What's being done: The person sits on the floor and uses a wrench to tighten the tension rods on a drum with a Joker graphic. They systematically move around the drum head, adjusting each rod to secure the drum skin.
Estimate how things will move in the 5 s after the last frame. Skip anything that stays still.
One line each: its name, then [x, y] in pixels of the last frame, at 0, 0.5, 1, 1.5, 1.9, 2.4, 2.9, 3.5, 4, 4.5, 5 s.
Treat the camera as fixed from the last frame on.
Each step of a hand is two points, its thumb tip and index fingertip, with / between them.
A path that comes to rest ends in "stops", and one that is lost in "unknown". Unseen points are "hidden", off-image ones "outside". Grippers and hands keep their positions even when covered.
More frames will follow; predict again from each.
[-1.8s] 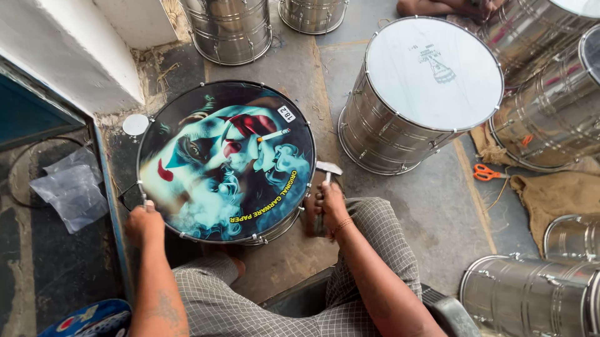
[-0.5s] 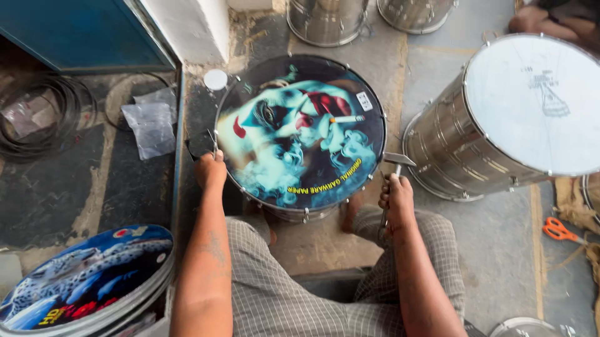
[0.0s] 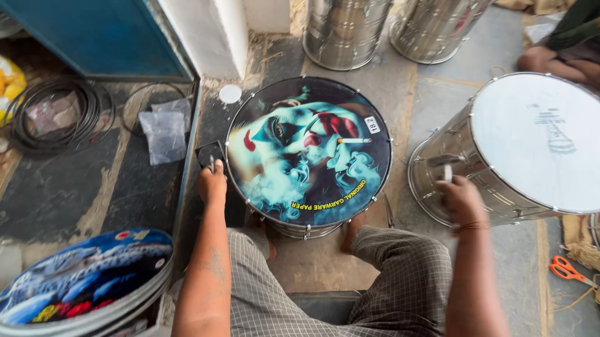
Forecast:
steel drum with Joker graphic head: [308, 153] [299, 138] [295, 139] [303, 147] [299, 160] [300, 152] [288, 149] [287, 146] [302, 148] stops
small metal hammer: [448, 178] [434, 252] [429, 253] [451, 289] stops
small steel wrench: [212, 164] [204, 158] [197, 165] [205, 157] [366, 201] [406, 213] [324, 248] [322, 248] [320, 248] [323, 245] [327, 241]
left hand: [220, 162]/[220, 172] [219, 159]/[211, 163] [214, 165]/[208, 170] [218, 155]/[218, 160] [370, 200]/[379, 197] [344, 210]/[351, 190] [324, 216]/[317, 201] [329, 213]/[317, 208] [330, 225]/[320, 220] stops
right hand: [440, 186]/[440, 188] [427, 261]/[432, 266] [424, 251]/[427, 249] [436, 239]/[437, 235] [371, 223]/[365, 212] [404, 216]/[401, 216] [319, 251]/[319, 251] [302, 227]/[301, 220] [319, 251]/[320, 252] [317, 252]/[317, 255] [304, 241]/[298, 236]

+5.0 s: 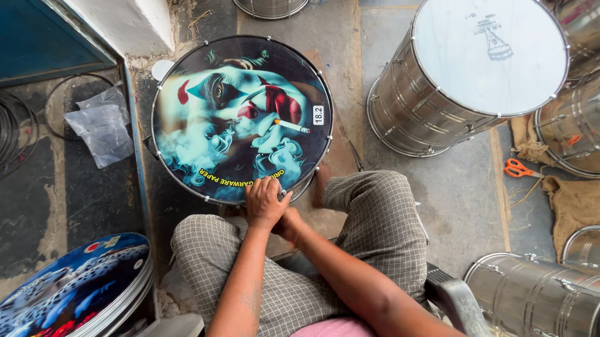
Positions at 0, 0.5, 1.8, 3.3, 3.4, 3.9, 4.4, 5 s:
small steel wrench: [296, 210] [299, 205] [327, 163] [308, 194] [299, 205] hidden hidden hidden
left hand: [290, 193]/[277, 191] [290, 192]/[276, 190] [304, 179]/[276, 155] [281, 173]/[268, 167] [292, 187]/[278, 179] [292, 186]/[278, 182] stops
right hand: [273, 215]/[267, 212] [294, 212]/[292, 215] [326, 168]/[324, 169] [306, 203]/[304, 203] [296, 211]/[294, 211] [274, 197]/[269, 194] [315, 202]/[317, 177] [270, 197]/[266, 194]

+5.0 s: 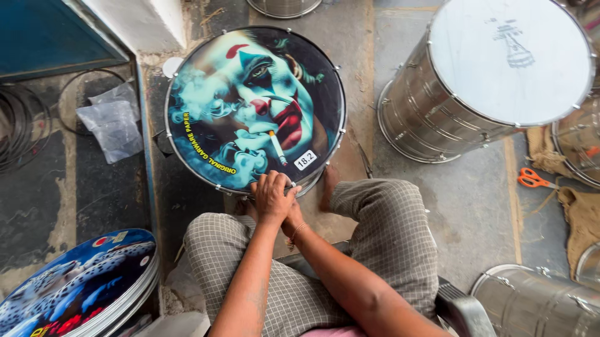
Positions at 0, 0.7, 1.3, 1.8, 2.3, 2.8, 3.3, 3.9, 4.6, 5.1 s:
steel drum with Joker graphic head: [256, 111] [261, 111] [259, 110] [261, 110] [258, 110] [262, 113] [258, 109] [262, 112] [266, 114] [274, 108]
small steel wrench: hidden [320, 191] [314, 192] [308, 193] [308, 193] [308, 194] [295, 203] [303, 196] [361, 113] [342, 169]
left hand: [301, 188]/[288, 184] [304, 187]/[291, 183] [303, 188]/[289, 184] [302, 188]/[290, 183] [302, 188]/[289, 184] [303, 190]/[290, 184] [302, 187]/[289, 184] [303, 190]/[290, 186] [259, 182]/[249, 184] [218, 152]/[198, 147]
right hand: [281, 197]/[277, 194] [320, 201]/[321, 199] [285, 196]/[278, 194] [309, 203]/[313, 208] [283, 195]/[279, 191] [320, 201]/[317, 199] [286, 208]/[283, 211] [306, 201]/[311, 207] [348, 115]/[354, 117] [330, 171]/[332, 178]

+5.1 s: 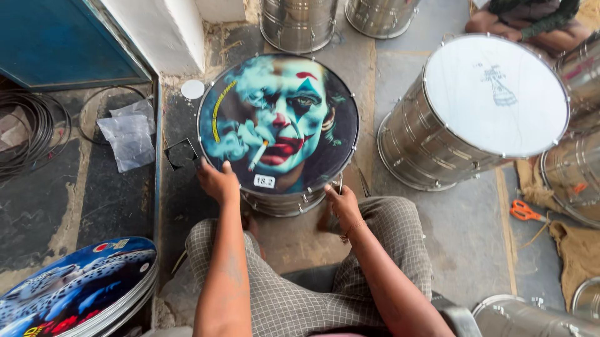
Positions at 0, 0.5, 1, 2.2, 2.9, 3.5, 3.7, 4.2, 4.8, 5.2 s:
steel drum with Joker graphic head: [278, 126] [274, 127] [278, 120] [279, 118] [279, 114] [279, 115] [278, 116] [278, 119] [283, 123] [284, 118]
small steel wrench: [340, 184] [302, 222] [328, 198] hidden [296, 202] [311, 207] [296, 210] [303, 205] [341, 167] [376, 133]
left hand: [224, 165]/[206, 161] [310, 195]/[297, 192] [302, 186]/[296, 188] [293, 173]/[294, 177] [306, 191]/[297, 186] [308, 191]/[298, 186] [308, 192]/[299, 187] [307, 194]/[298, 189] [318, 199]/[311, 190] [356, 249]/[348, 227]
right hand: [329, 186]/[330, 193] [297, 227]/[296, 228] [312, 208]/[310, 206] [292, 232]/[291, 237] [282, 206]/[280, 203] [309, 223]/[313, 224] [288, 218]/[285, 218] [309, 204]/[313, 205] [295, 217]/[294, 220] [366, 133]/[371, 136]

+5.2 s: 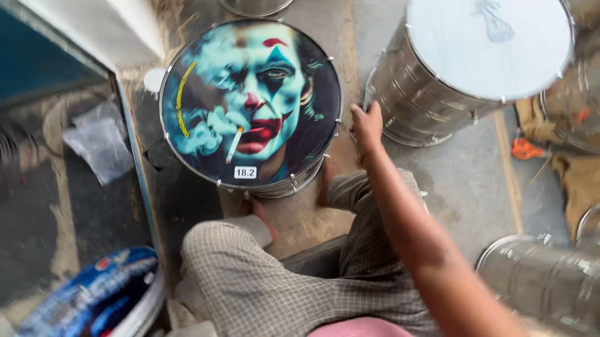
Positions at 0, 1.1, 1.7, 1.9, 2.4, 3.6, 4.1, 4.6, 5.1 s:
steel drum with Joker graphic head: [250, 106] [252, 113] [249, 107] [252, 107] [255, 107] [253, 108] [254, 113] [254, 111] [253, 123]
small steel wrench: [366, 103] [326, 179] [290, 197] [294, 195] [302, 190] [300, 192] [345, 153] [356, 101] [318, 180]
left hand: [347, 242]/[336, 220] [217, 156]/[203, 151] [297, 183]/[286, 176] [297, 185]/[287, 178] [299, 185]/[289, 178] [298, 184]/[288, 178] [287, 180]/[274, 174] [250, 184]/[249, 187] [205, 168]/[185, 170]
right hand: [354, 105]/[360, 106] [315, 184]/[317, 188] [279, 204]/[279, 203] [276, 195]/[274, 193] [309, 195]/[312, 195] [301, 200]/[305, 199] [341, 158]/[342, 164] [344, 111]/[347, 115] [306, 184]/[315, 188]

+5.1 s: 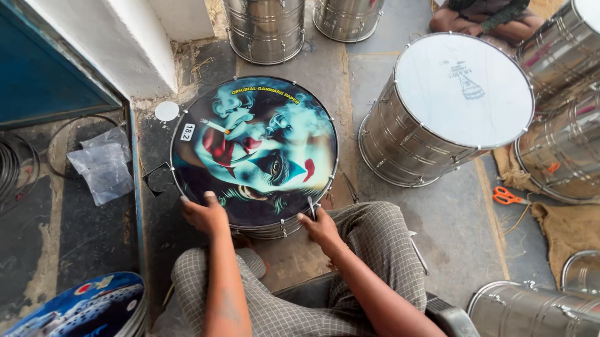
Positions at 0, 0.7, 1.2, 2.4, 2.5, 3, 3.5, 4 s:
steel drum with Joker graphic head: [255, 154] [256, 143] stops
small steel wrench: [312, 209] [285, 242] [282, 234] [291, 227] [293, 225] [283, 233] [293, 227] [285, 230]
left hand: [206, 194]/[186, 195] [288, 220]/[280, 213] stops
right hand: [302, 212]/[309, 217] [282, 255]/[280, 254] [272, 244]/[271, 241] [297, 234]/[299, 232] [302, 227]/[306, 225] [274, 242]/[273, 242] [303, 233]/[304, 230] [273, 241]/[270, 241]

